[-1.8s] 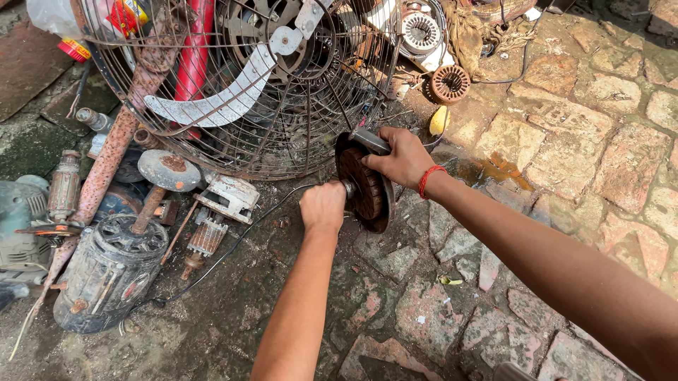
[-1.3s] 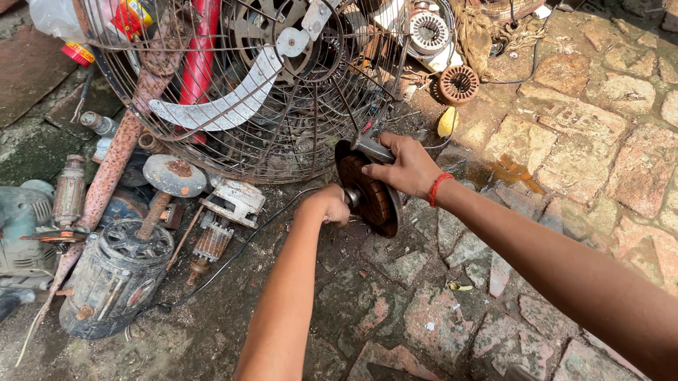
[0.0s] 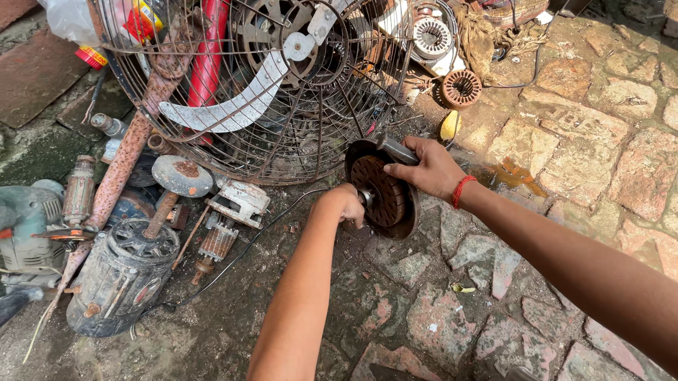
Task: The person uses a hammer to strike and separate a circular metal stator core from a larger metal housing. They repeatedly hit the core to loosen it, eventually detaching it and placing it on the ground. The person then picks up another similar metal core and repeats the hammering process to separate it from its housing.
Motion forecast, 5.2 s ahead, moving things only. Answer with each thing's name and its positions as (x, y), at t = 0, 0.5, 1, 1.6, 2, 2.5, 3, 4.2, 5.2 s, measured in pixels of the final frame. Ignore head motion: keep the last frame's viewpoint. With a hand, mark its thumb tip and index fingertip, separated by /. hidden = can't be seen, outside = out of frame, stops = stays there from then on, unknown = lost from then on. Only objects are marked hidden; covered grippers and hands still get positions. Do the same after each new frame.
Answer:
rusty round motor housing with stator core: (381, 190) (384, 186) (374, 191) (370, 184) (373, 185) (366, 188) (373, 187) (373, 187) (364, 188)
hammer with square steel head: (398, 150) (401, 145) (384, 153) (371, 137) (379, 140) (369, 147) (381, 141) (377, 143) (365, 144)
left hand: (356, 226)/(348, 212) (349, 197)/(350, 196) (352, 229)/(347, 216) (340, 213)/(337, 194) (336, 199)/(338, 198) (348, 224)/(341, 207) (338, 210)/(338, 197) (348, 214)/(344, 192) (338, 212)/(336, 203)
right hand: (388, 172)/(402, 167) (396, 165)/(403, 157) (380, 174)/(393, 163) (369, 158)/(378, 146) (378, 162)/(385, 152) (364, 170)/(374, 162) (373, 162)/(383, 149) (367, 163)/(382, 152) (357, 168)/(367, 154)

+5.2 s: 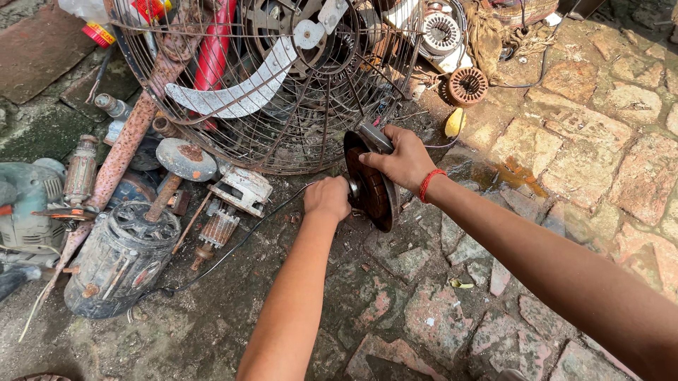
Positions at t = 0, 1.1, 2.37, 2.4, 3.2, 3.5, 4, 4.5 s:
rusty round motor housing with stator core: (370, 182) (369, 180) (370, 192) (370, 192) (369, 187) (367, 184) (370, 196) (378, 206)
hammer with square steel head: (374, 138) (371, 137) (360, 148) (360, 148) (364, 145) (367, 143) (361, 154) (353, 163)
left hand: (342, 205)/(341, 196) (341, 205)/(339, 196) (344, 213)/(337, 205) (344, 212)/(337, 207) (343, 210)/(339, 206) (334, 197)/(336, 200) (338, 218)/(337, 212) (349, 220)/(342, 202)
right hand: (365, 160)/(375, 148) (365, 160)/(371, 148) (357, 170)/(370, 157) (357, 170)/(370, 156) (365, 160)/(376, 150) (369, 157)/(382, 149) (364, 166)/(372, 154) (360, 174)/(366, 159)

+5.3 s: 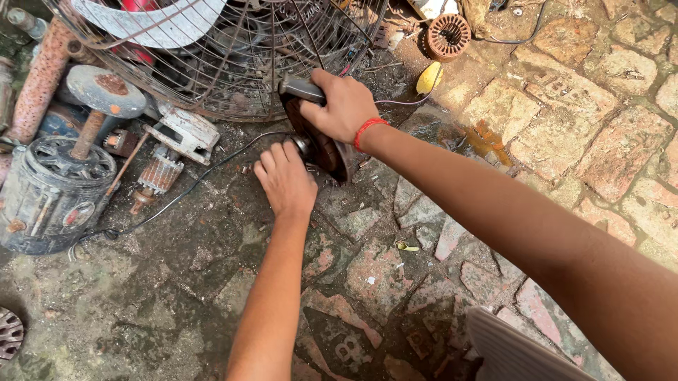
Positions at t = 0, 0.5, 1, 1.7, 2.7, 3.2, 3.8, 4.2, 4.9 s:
rusty round motor housing with stator core: (317, 140) (330, 128) (329, 132) (325, 134) (320, 136) (322, 135) (323, 135) (323, 136) (328, 129)
hammer with square steel head: (304, 90) (339, 77) (327, 80) (321, 80) (307, 78) (310, 79) (312, 78) (314, 75) (327, 76)
left hand: (305, 175)/(290, 149) (301, 146)/(299, 138) (292, 136)/(296, 140) (299, 163)/(295, 131) (291, 146)/(288, 137) (290, 142)/(292, 137) (291, 147)/(289, 136) (300, 154)/(292, 127) (293, 133)/(297, 136)
right hand: (307, 105)/(317, 92) (340, 94)/(351, 86) (330, 97)/(342, 87) (323, 95)/(337, 89) (310, 93)/(325, 85) (314, 94)/(329, 87) (314, 93)/(331, 85) (313, 87)/(333, 83) (330, 91)/(346, 84)

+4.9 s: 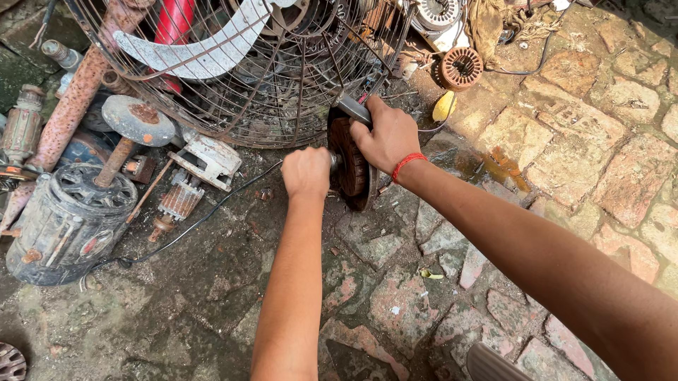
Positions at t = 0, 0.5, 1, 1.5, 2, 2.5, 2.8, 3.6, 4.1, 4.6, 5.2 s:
rusty round motor housing with stator core: (352, 160) (347, 163) (352, 165) (346, 169) (335, 190) (356, 164) (362, 162) (342, 177) (347, 174) (340, 156) (348, 162)
hammer with square steel head: (355, 110) (348, 122) (351, 118) (337, 129) (306, 156) (363, 126) (379, 123) (345, 127) (343, 126) (367, 94) (356, 101)
left hand: (314, 163)/(318, 167) (319, 194)/(316, 181) (329, 189)/(321, 168) (315, 186)/(314, 178) (315, 201)/(306, 189) (329, 186)/(327, 180) (325, 170)/(329, 171) (342, 220)/(318, 149) (361, 193)/(332, 129) (337, 180)/(316, 124) (351, 187)/(324, 131)
right hand: (358, 124)/(373, 118) (354, 138)/(366, 124) (356, 133)/(372, 123) (344, 144)/(358, 129) (317, 169)/(331, 150) (371, 142)/(381, 128) (385, 139)/(397, 128) (335, 139)/(366, 134) (335, 138)/(356, 141) (364, 101)/(366, 116) (349, 113)/(358, 105)

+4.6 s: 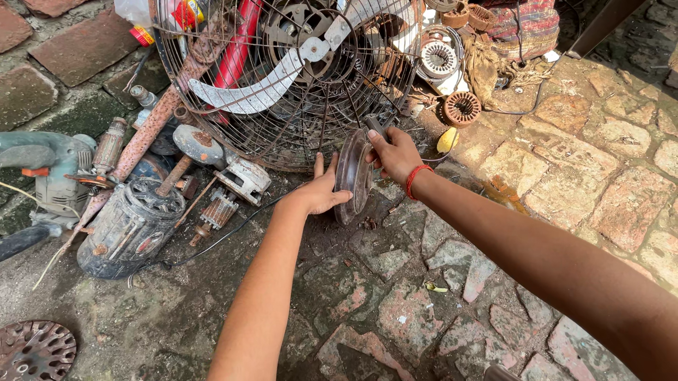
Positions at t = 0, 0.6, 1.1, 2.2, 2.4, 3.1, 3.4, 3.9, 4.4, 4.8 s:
rusty round motor housing with stator core: (354, 177) (360, 182) (367, 181) (361, 199) (351, 212) stops
hammer with square steel head: (374, 127) (366, 133) (374, 134) (398, 156) (395, 154) (395, 163) (396, 169) (393, 200) (379, 172) (390, 195)
left hand: (352, 197)/(335, 153) (362, 202)/(341, 158) (329, 193)/(336, 155) (347, 189)/(351, 187) (341, 198)/(345, 198) (340, 201)/(344, 201) (345, 207)/(349, 204) (343, 205)/(349, 198) (343, 203)/(350, 192) (346, 203)/(348, 192)
right hand: (371, 132)/(374, 144) (360, 141)/(368, 137) (370, 144)/(377, 139) (397, 157)/(402, 168) (394, 155)/(398, 166) (390, 175)/(401, 170) (392, 167)/(406, 180) (396, 199)/(404, 198) (386, 180)/(395, 177) (399, 197)/(407, 195)

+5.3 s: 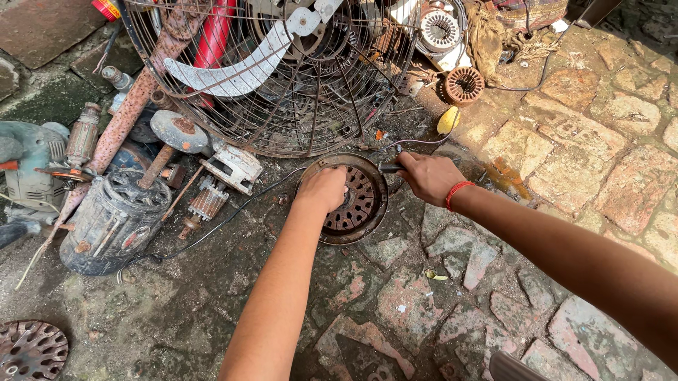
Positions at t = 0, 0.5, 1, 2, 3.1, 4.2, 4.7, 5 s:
rusty round motor housing with stator core: (342, 199) (342, 199) (342, 199) (347, 203) (309, 230) (306, 216) (341, 209) (345, 209)
hammer with square steel head: (390, 167) (388, 167) (383, 174) (369, 162) (338, 162) (354, 155) (361, 155) (365, 162)
left hand: (341, 188)/(341, 173) (340, 188)/(340, 171) (337, 188)/(341, 169) (337, 196)/(339, 194) (285, 224)/(287, 223) (284, 211)/(284, 209) (319, 210)/(320, 205) (323, 211)/(324, 205)
right hand: (399, 172)/(407, 166) (396, 171)/(405, 169) (391, 177)/(402, 176) (378, 165)/(385, 163) (344, 167)/(353, 161) (350, 163)/(359, 159) (367, 163)/(376, 160) (357, 176)/(378, 162)

